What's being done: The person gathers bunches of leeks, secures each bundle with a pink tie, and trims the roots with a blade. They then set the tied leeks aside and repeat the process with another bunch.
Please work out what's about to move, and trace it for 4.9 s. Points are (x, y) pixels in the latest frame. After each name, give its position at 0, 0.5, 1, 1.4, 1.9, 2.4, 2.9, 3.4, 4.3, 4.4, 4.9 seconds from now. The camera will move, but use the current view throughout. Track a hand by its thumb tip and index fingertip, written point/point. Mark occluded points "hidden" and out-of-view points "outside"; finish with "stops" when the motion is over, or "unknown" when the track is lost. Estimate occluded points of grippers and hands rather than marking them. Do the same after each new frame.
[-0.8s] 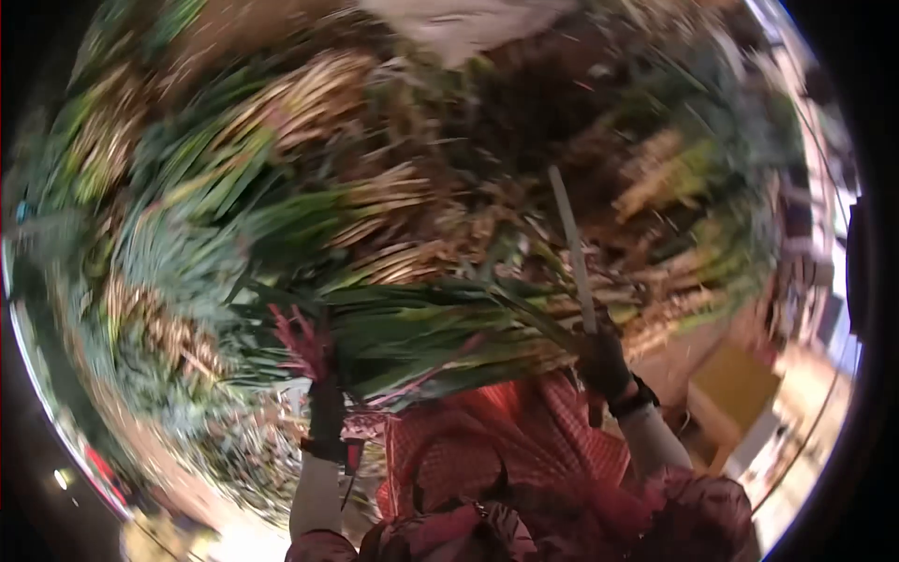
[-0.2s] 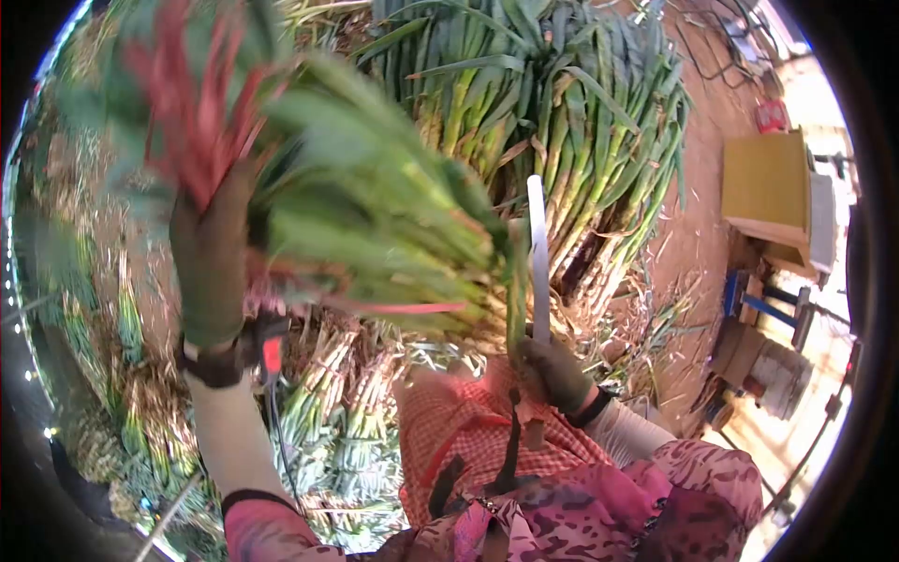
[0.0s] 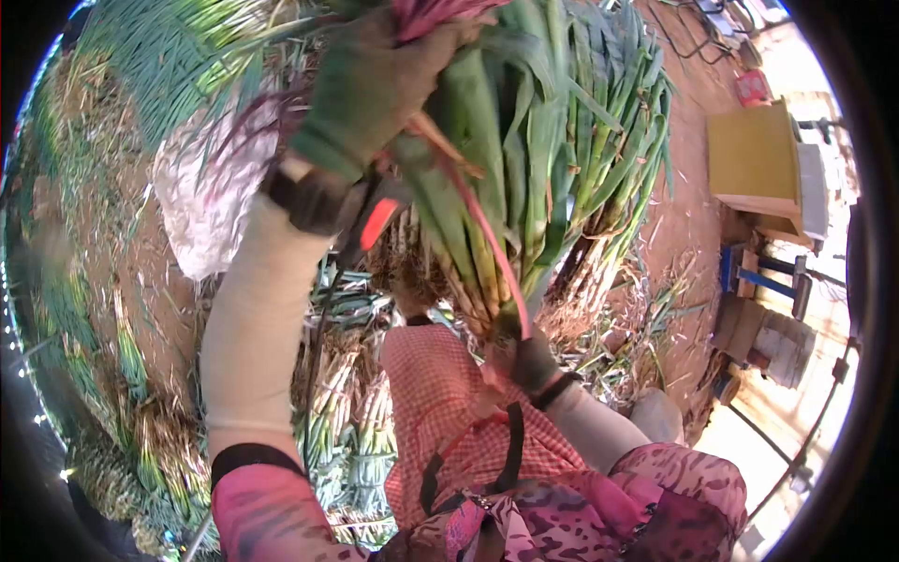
long knife: (532, 295) (530, 293) (523, 368) (512, 308) (572, 319) (589, 132) (565, 72) (556, 209) (454, 378) (445, 379) (462, 308)
bunch of pink ties: (393, 35) (399, 225) (450, 256) (463, 247) (245, 278) (493, 24) (512, 20) outside (375, 483) (381, 479) (369, 493)
bundle of leeks: (485, 169) (497, 186) stops
left hand: (448, 40)/(439, 23) (422, 247)/(415, 245) (482, 285)/(475, 267) (487, 284)/(475, 271) (225, 242)/(220, 228) (526, 34)/(515, 19) (532, 34)/(525, 31) (437, 12)/(437, 15) (385, 476)/(378, 475) (387, 473)/(385, 473) (368, 498)/(372, 499)
right hand: (500, 327)/(494, 327) (504, 317)/(498, 315) (526, 418)/(525, 405) (508, 345)/(509, 326) (575, 384)/(567, 376) (578, 186)/(569, 175) (562, 81)/(548, 88) (540, 259)/(540, 258) (480, 393)/(476, 389) (462, 386)/(463, 384) (477, 332)/(471, 322)

